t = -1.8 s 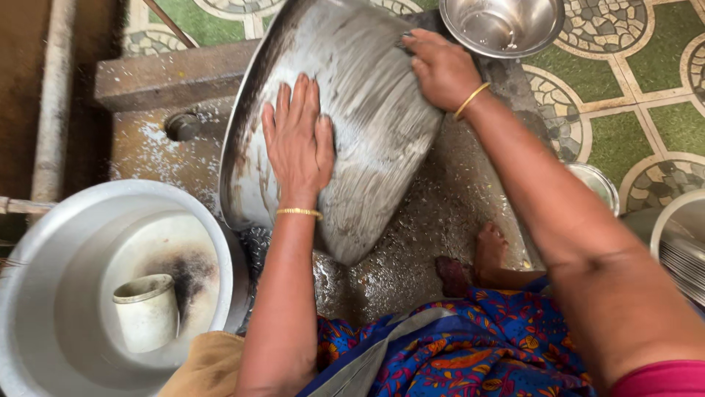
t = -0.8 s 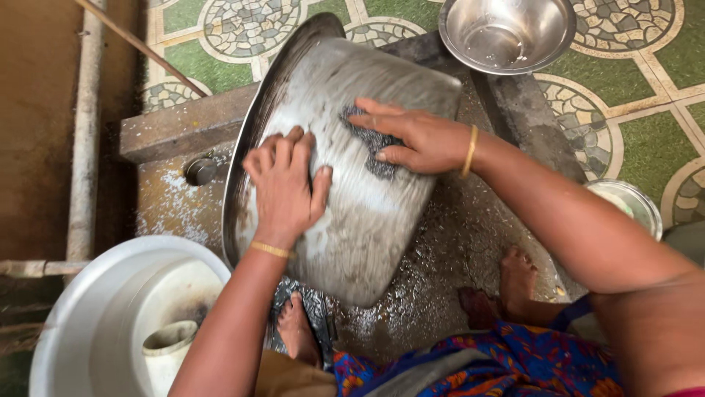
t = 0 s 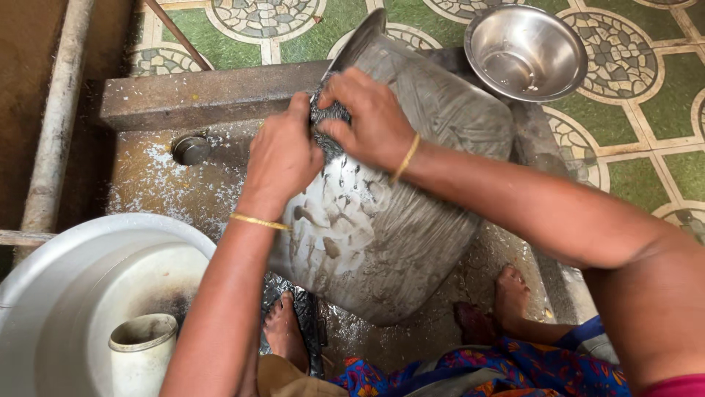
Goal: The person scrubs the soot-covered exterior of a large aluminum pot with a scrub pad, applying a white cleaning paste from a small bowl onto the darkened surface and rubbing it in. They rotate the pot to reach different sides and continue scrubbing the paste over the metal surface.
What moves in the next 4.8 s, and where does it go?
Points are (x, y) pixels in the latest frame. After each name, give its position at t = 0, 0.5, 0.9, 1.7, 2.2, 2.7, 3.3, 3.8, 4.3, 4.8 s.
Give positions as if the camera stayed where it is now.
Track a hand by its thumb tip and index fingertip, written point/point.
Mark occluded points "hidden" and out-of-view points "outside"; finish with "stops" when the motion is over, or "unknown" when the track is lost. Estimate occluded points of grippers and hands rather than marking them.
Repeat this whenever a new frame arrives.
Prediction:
large sooty aluminum pot: (391, 185) (380, 190) (380, 189) (381, 182) (379, 198) (383, 192) (377, 195) (382, 194) (378, 193) (384, 186)
steel wool scrub pad: (329, 121) (320, 128) (368, 42) (355, 53) (356, 98) (383, 52) (340, 129) (382, 58) (288, 181) (388, 41)
left hand: (308, 138)/(305, 111) (300, 152)/(291, 137) (295, 170)/(284, 153) (302, 169)/(289, 154) (294, 193)/(284, 177) (296, 197)/(284, 183) (285, 199)/(277, 176) (298, 196)/(287, 178) (283, 193)/(274, 170) (297, 193)/(287, 173)
right hand: (333, 119)/(342, 98) (337, 101)/(345, 86) (364, 32)/(370, 24) (358, 41)/(364, 29) (352, 76)/(359, 61) (379, 47)/(375, 41) (341, 119)/(347, 103) (386, 52)/(380, 45) (326, 200)/(312, 177) (383, 43)/(381, 35)

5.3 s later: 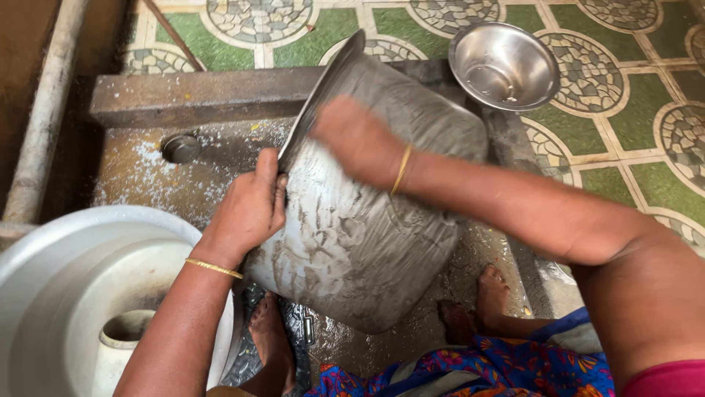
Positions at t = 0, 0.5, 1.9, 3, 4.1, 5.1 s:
large sooty aluminum pot: (366, 190) (372, 185) (369, 190) (367, 177) (367, 155) (375, 149)
steel wool scrub pad: (373, 56) (368, 62) (379, 43) hidden (437, 88) (447, 107)
left hand: (283, 180)/(274, 158) (287, 182)/(280, 157) (288, 185)/(280, 163) (295, 114)/(297, 106) (294, 126)/(286, 106) (307, 111)/(296, 89)
right hand: (325, 147)/(312, 138) (367, 71)/(361, 60) (373, 50)/(368, 35) (305, 173)/(297, 157) (431, 81)/(433, 76) (432, 111)/(441, 108)

